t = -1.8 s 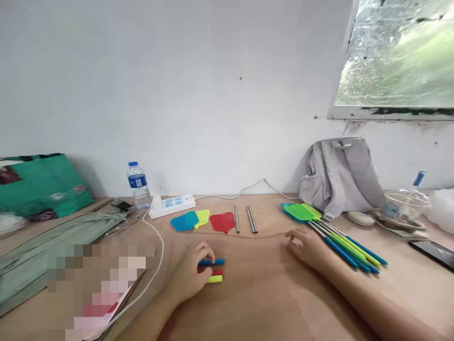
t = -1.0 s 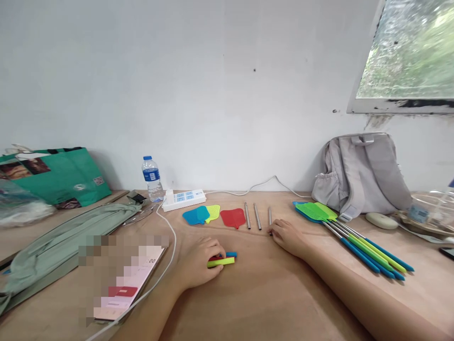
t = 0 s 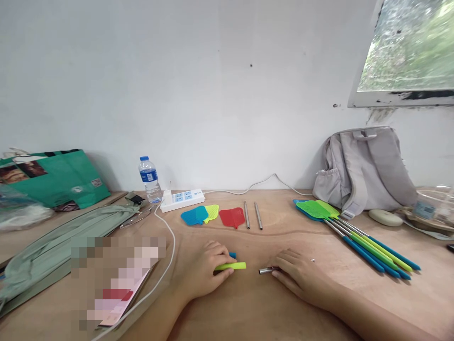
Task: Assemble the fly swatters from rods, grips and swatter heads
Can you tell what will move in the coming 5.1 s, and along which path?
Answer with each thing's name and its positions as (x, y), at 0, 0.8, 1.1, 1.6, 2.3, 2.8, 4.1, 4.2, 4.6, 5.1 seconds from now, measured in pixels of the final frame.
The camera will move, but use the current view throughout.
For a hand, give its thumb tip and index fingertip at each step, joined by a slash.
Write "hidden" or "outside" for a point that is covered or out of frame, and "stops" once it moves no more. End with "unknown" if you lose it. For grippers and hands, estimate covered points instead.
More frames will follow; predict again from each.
yellow-green grip: (231, 267) (245, 275) (262, 286) (265, 292) (263, 261) (264, 265) stops
red grip: (219, 265) (219, 265) (219, 265) (219, 265) (219, 266) (223, 253) stops
blue grip: (230, 255) (230, 255) (230, 255) (230, 255) (223, 256) (225, 249) (222, 246) stops
metal rod: (286, 266) (288, 274) (292, 284) (304, 290) (302, 267) stops
left hand: (233, 271)/(239, 267) (245, 278)/(248, 275) (261, 296)/(256, 291) (265, 304)/(272, 287) (208, 269)/(229, 251) (220, 254)/(230, 249) (200, 225)/(204, 225) (205, 224)/(204, 225) (209, 220)/(204, 222) (208, 219)/(204, 220)
right hand: (274, 273)/(268, 273) (267, 282)/(258, 271) (266, 293)/(260, 271) (267, 299)/(258, 274) (277, 271)/(271, 257) (276, 274)/(270, 261) (276, 274)/(270, 263) stops

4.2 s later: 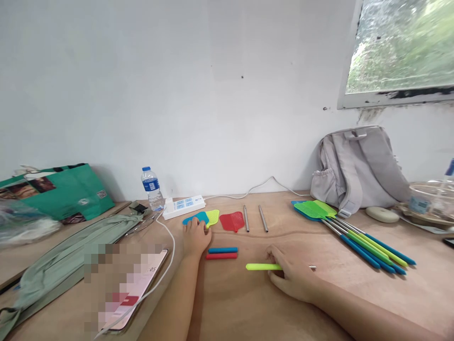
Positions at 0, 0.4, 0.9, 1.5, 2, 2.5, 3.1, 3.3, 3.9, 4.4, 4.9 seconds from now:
yellow-green grip: (263, 267) (263, 266) (264, 268) (264, 269) (264, 268) (279, 265) (322, 230) (338, 223) (346, 241) (318, 224) (312, 222)
metal rod: (298, 268) (298, 267) (298, 266) (299, 265) (298, 265) (304, 253) (310, 240) (312, 236) (303, 229) (293, 249) (293, 251)
yellow-green swatter head: (212, 217) (212, 216) (211, 215) (212, 211) (207, 209) (203, 193) (252, 202) (273, 250) (276, 297) (279, 301) (279, 306)
left hand: (206, 228)/(206, 229) (211, 225)/(206, 227) (210, 224)/(206, 225) (210, 222)/(208, 224) (198, 218)/(199, 223) (197, 212)/(200, 213) (233, 212)/(241, 217) (250, 221)/(253, 226) (295, 267)/(281, 267) (299, 279)/(279, 268) (305, 294)/(281, 275)
right hand: (276, 274)/(270, 264) (276, 274)/(269, 263) (276, 275)/(269, 265) (276, 275)/(269, 265) (277, 275)/(270, 268) (283, 263)/(276, 252) (299, 226)/(303, 228) (307, 222)/(311, 228) (308, 223)/(304, 229) (290, 232)/(296, 246) (288, 236)/(293, 247)

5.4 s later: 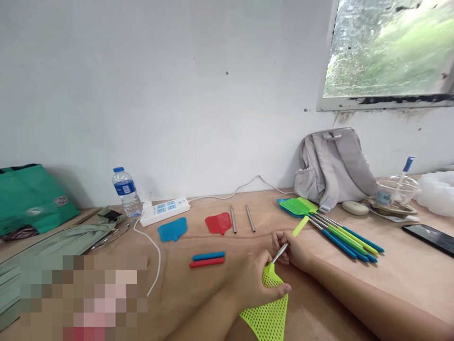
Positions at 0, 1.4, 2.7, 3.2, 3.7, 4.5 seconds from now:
metal rod: (282, 251) (282, 259) (278, 228) (291, 236) (291, 243) (289, 244)
yellow-green swatter head: (268, 311) (265, 312) (247, 238) (268, 259) (269, 273) (268, 272)
left hand: (290, 291)/(271, 273) (271, 277)/(263, 270) (254, 256)/(272, 245) (276, 280)/(284, 257) (278, 266)/(281, 262) (276, 261)/(281, 261)
right hand: (279, 241)/(279, 248) (275, 246)/(276, 252) (293, 218)/(297, 218) (295, 217)/(305, 220) (294, 222)/(303, 222) (294, 225)/(300, 224)

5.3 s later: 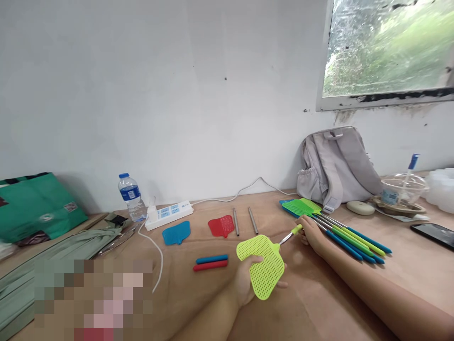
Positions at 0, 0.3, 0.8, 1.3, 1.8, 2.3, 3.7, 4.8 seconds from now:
yellow-green grip: (299, 228) (294, 224) (314, 220) (347, 233) (354, 239) stops
red grip: (211, 266) (211, 266) (211, 266) (211, 266) (211, 266) (211, 266) (243, 270) (240, 275)
metal rod: (286, 239) (275, 231) (291, 210) (324, 221) stops
metal rod: (253, 221) (253, 221) (253, 221) (253, 221) (253, 221) (252, 222) (280, 264) (266, 273)
yellow-green swatter head: (261, 264) (244, 250) (262, 197) (302, 207) stops
left hand: (262, 256)/(274, 246) (226, 234)/(257, 232) (236, 234)/(261, 232) (250, 239)/(264, 239) (280, 276)/(284, 271) (229, 273)/(238, 270) (247, 272)/(252, 267) (248, 276)/(250, 272)
right hand: (295, 221)/(298, 225) (293, 225)/(293, 227) (316, 227)/(313, 224) (346, 235)/(357, 239) (296, 242)/(293, 242) (261, 236)/(248, 231) (264, 267)/(257, 266) (270, 278)/(266, 277)

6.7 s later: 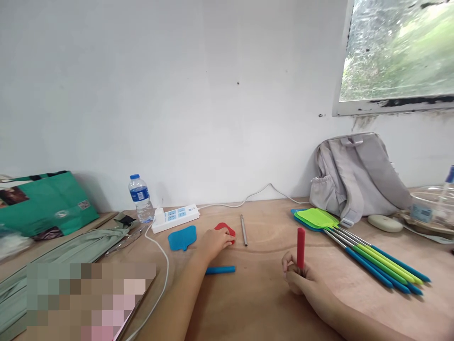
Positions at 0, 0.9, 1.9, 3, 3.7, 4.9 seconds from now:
red grip: (301, 248) (325, 236) (313, 246) (298, 246) (308, 249) hidden
metal rod: (299, 272) (305, 269) (291, 280) (289, 290) (291, 294) hidden
red swatter head: (226, 233) (226, 221) outside outside outside hidden
left hand: (230, 242)/(235, 242) (213, 211)/(219, 213) (291, 314)/(279, 307) (300, 324)/(280, 317) (293, 331)/(281, 316) (274, 284)/(277, 293)
right hand: (283, 275)/(287, 272) (297, 249)/(314, 269) (288, 259)/(288, 275) (281, 268)/(290, 294) (290, 270)/(298, 228) unknown

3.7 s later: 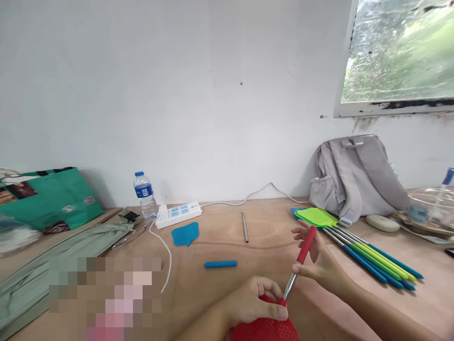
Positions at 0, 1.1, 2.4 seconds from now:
red grip: (307, 244) hidden (382, 257)
blue grip: (221, 264) (221, 264) (233, 259)
metal rod: (290, 283) hidden (349, 235)
metal rod: (245, 227) (245, 227) (279, 256)
red swatter head: (266, 331) hidden (319, 214)
left hand: (291, 319)/(280, 307) (274, 278)/(277, 286) (229, 265)/(233, 261)

